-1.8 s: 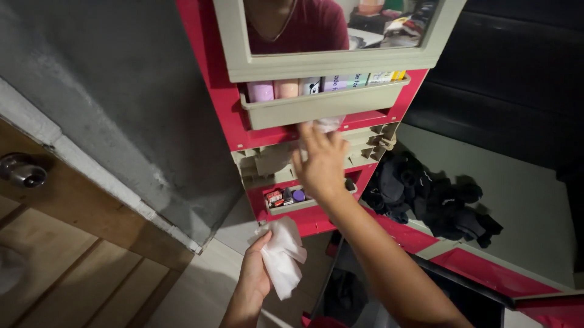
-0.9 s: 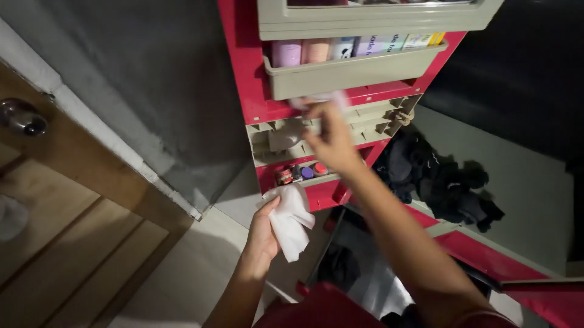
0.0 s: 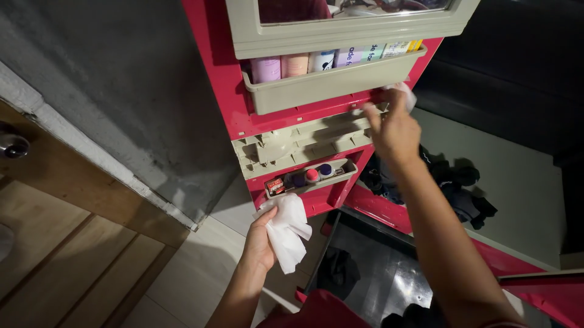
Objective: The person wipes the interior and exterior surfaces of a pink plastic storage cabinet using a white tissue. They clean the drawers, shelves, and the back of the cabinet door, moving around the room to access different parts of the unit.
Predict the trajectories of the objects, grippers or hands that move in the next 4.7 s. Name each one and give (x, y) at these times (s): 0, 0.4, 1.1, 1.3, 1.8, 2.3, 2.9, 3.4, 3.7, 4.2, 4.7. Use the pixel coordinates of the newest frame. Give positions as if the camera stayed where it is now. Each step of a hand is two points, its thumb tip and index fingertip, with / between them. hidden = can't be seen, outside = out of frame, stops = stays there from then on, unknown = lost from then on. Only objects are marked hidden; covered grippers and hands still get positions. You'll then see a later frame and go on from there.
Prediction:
small crumpled white tissue: (402, 96) (403, 97) (382, 100) (335, 102) (285, 130) (283, 143) (304, 185) hidden hidden hidden hidden
bunch of white tissues: (287, 231) (285, 229) (284, 230) (283, 231) (272, 234) (268, 237) (265, 247) (280, 240) (282, 232) (286, 234) (280, 234)
left hand: (273, 206)/(285, 202) (272, 205)/(284, 200) (268, 207)/(281, 202) (267, 208)/(278, 203) (256, 211)/(269, 206) (252, 213)/(263, 207) (249, 217)/(265, 213) (268, 218)/(283, 212) (284, 219)/(286, 212) (297, 199)/(296, 200) (287, 190)/(289, 190)
right hand: (351, 113)/(378, 96) (355, 122)/(393, 93) (315, 121)/(335, 97) (298, 134)/(311, 110) (276, 174)/(275, 142) (272, 161)/(282, 140) (318, 176)/(315, 170) (307, 216)/(300, 216) (311, 210)/(316, 207) (318, 196)/(314, 196) (322, 193)/(317, 180)

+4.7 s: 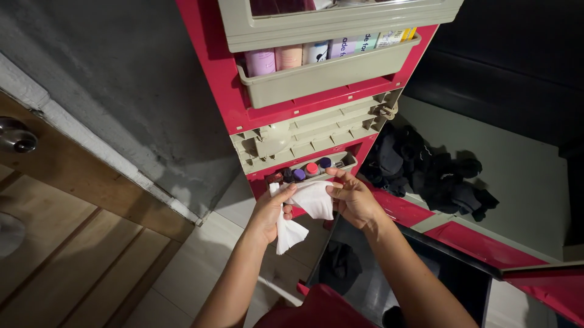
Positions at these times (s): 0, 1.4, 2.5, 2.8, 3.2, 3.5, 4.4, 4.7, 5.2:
bunch of white tissues: (287, 229) (287, 209) (290, 212) (293, 212) (296, 210) (302, 208) (297, 210) stops
white tissue sheet: (314, 198) (375, 117) (316, 131) (385, 113) (381, 115) (325, 127) (374, 144) (369, 141) (377, 154)
left hand: (295, 185)/(297, 186) (281, 194)/(283, 190) (274, 199)/(281, 196) (277, 201)/(284, 197) (281, 199)/(288, 193) (286, 196)/(293, 193) (282, 200)/(287, 196) (281, 200)/(288, 196) (279, 203)/(284, 198)
right hand: (330, 189)/(326, 176) (355, 141)/(362, 129) (313, 146)/(310, 136) (357, 122)/(371, 105) (345, 127)/(361, 111) (315, 152)/(324, 127) (343, 160)/(362, 144) (354, 151)/(369, 136) (371, 162)/(389, 146)

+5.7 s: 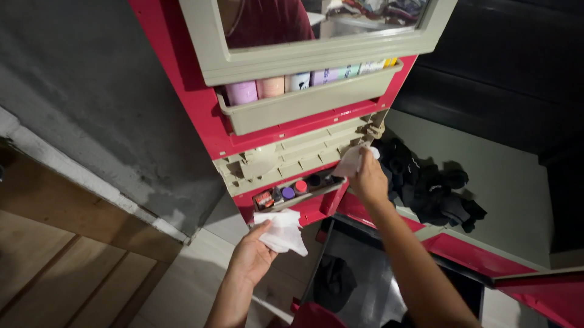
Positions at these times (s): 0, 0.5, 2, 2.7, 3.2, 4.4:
bunch of white tissues: (282, 232) (261, 237) (261, 250) (248, 253) (255, 243) (263, 246)
white tissue sheet: (354, 160) (287, 184) (253, 193) (253, 189) (260, 192) (235, 171)
left hand: (267, 221)/(275, 215) (245, 230)/(251, 225) (263, 215)/(253, 192) (254, 219)/(255, 199) (255, 233)/(242, 192) (264, 212)/(260, 192)
right hand: (352, 167)/(362, 150) (282, 204)/(283, 183) (242, 212)/(249, 183) (213, 217)/(249, 182) (254, 214)/(262, 180) (225, 204)/(245, 165)

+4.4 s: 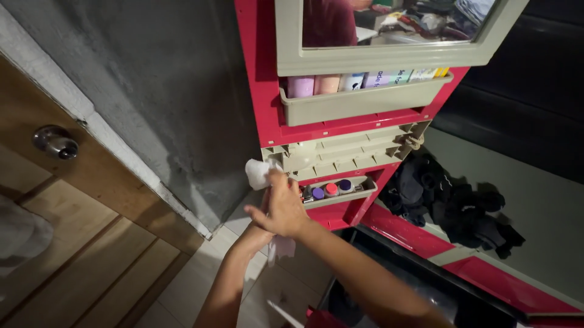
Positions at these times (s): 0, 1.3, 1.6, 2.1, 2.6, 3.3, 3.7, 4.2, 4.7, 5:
bunch of white tissues: (281, 249) (280, 246) (279, 246) (277, 247) (278, 248) (270, 241) (276, 246) (287, 246) (295, 249) (297, 242)
white tissue sheet: (260, 173) (261, 169) (281, 185) (302, 182) (297, 188) (292, 185) (346, 174) (329, 163) (327, 163) (327, 167)
left hand: (284, 215)/(280, 196) (280, 236)/(267, 192) (279, 235)/(261, 193) (278, 235)/(258, 196) (278, 238)/(260, 205) (259, 233)/(260, 227) (264, 237)/(268, 232) (278, 238)/(281, 235) (284, 239)/(289, 237) (286, 233)/(290, 230)
right hand: (249, 204)/(270, 168) (264, 176)/(269, 165) (295, 188)/(294, 182) (282, 201)/(291, 176) (303, 203)/(313, 187) (291, 200)/(293, 188) (343, 183)/(345, 176) (334, 173)/(340, 166) (317, 173)/(320, 159) (334, 170)/(337, 164)

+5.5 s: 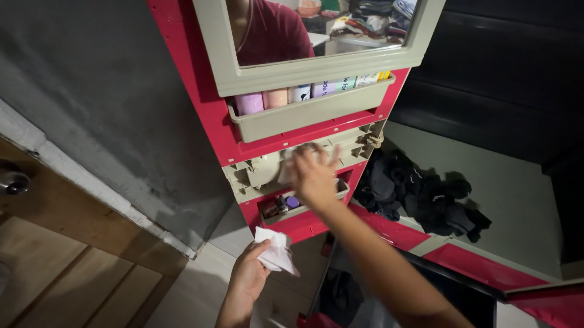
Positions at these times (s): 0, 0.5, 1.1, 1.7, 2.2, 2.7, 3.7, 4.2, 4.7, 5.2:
bunch of white tissues: (276, 251) (277, 251) (275, 249) (284, 256) (286, 259) (281, 260) (278, 279) (280, 277) (279, 280) (274, 277)
white tissue sheet: (294, 162) (287, 166) (333, 174) (361, 162) (341, 165) (324, 178) (265, 191) (350, 165) (335, 198) (306, 205)
left hand: (265, 242)/(270, 238) (266, 242)/(269, 239) (263, 241)/(268, 236) (274, 246)/(281, 241) (278, 247)/(284, 244) (272, 250)/(277, 245) (264, 268)/(273, 263) (272, 266)/(279, 262) (272, 266)/(278, 260) (266, 266)/(273, 262)
right hand: (296, 168)/(298, 156) (303, 176)/(296, 162) (338, 183)/(341, 176) (346, 177)/(359, 164) (314, 188)/(337, 160) (287, 201)/(315, 175) (259, 203)/(256, 186) (347, 177)/(349, 162) (341, 203)/(341, 196) (295, 237)/(294, 214)

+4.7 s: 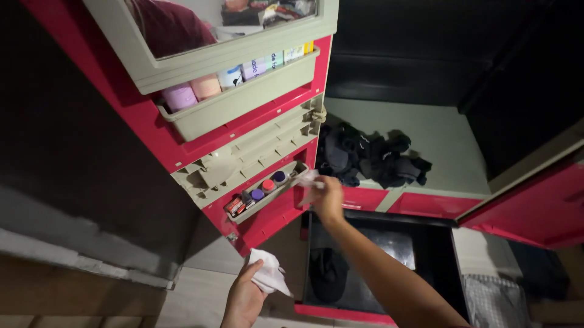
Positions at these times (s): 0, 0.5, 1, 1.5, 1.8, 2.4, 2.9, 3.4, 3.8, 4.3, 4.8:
bunch of white tissues: (268, 272) (263, 271) (261, 270) (274, 246) (280, 260) (268, 259) (269, 264) (267, 262) (266, 268) (264, 269) (260, 270)
white tissue sheet: (308, 181) (282, 193) (325, 168) (311, 166) (325, 168) hidden hidden hidden hidden hidden hidden
small bottle with navy cap: (278, 177) (278, 177) (278, 177) (278, 177) (278, 177) (303, 173) (309, 169) stops
small bottle with coral-red cap: (268, 185) (268, 185) (268, 185) (268, 185) (268, 185) (268, 185) (268, 185) (294, 178) stops
small bottle with purple cap: (257, 194) (257, 194) (257, 194) (257, 194) (257, 194) (257, 194) (257, 194) (257, 194) (275, 190) (291, 184) (291, 184)
small bottle with black cap: (246, 199) (246, 199) (246, 199) (246, 199) (246, 199) (246, 199) (246, 199) (246, 199) (246, 199) (246, 199) (278, 188)
left hand: (258, 261)/(264, 254) (252, 263)/(258, 256) (252, 263)/(260, 258) (267, 238)/(263, 230) (272, 228)/(274, 224) (268, 240)/(268, 244) (270, 244)/(272, 250) (268, 245)/(270, 249) (267, 248)/(268, 252) (265, 249)/(266, 255) (261, 250)/(263, 259)
right hand: (315, 184)/(314, 178) (277, 227)/(271, 205) (325, 184)/(326, 169) (286, 200)/(285, 183) (311, 178)/(318, 168) (296, 182)/(309, 173) (298, 185)/(306, 171) (293, 183)/(299, 179) (267, 204)/(276, 192) (267, 203)/(272, 188) (271, 198)/(279, 187)

